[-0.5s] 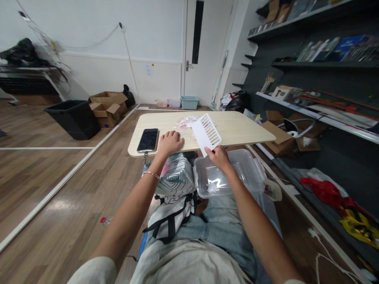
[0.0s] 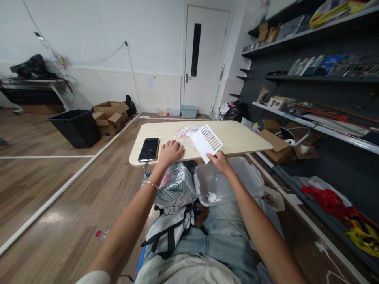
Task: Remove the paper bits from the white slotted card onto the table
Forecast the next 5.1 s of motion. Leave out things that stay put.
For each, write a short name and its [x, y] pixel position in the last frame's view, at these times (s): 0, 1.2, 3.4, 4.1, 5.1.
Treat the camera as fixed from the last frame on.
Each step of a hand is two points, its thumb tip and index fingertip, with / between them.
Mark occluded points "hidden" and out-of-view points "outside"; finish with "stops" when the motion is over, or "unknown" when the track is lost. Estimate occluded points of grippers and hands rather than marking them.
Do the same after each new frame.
white slotted card: [206, 143] [219, 141] [220, 141] [217, 142] [214, 147]
left hand: [182, 146]/[180, 146] [201, 184]/[204, 173] [191, 179]/[191, 174] [182, 175]/[189, 170] [176, 145]/[175, 144]
right hand: [206, 154]/[211, 162] [219, 150]/[222, 155] [219, 149]/[222, 153] [218, 150]/[221, 154] [221, 153]/[223, 158]

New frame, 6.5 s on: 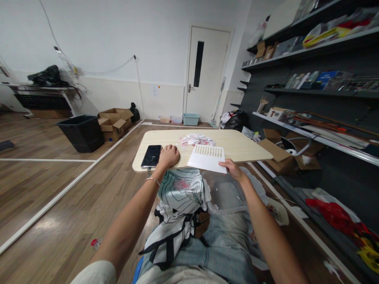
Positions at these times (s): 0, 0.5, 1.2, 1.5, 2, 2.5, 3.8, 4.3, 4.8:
white slotted card: [207, 158] [221, 145] [213, 149] stops
left hand: [177, 151]/[176, 150] [177, 151]/[176, 150] [177, 151]/[177, 150] [178, 151]/[177, 151] [179, 152]/[177, 152] [179, 154]/[178, 153] [178, 157]/[178, 157] [178, 157]/[177, 158] [178, 156]/[178, 153]
right hand: [217, 162]/[221, 171] [224, 154]/[219, 159] [221, 155]/[219, 157] stops

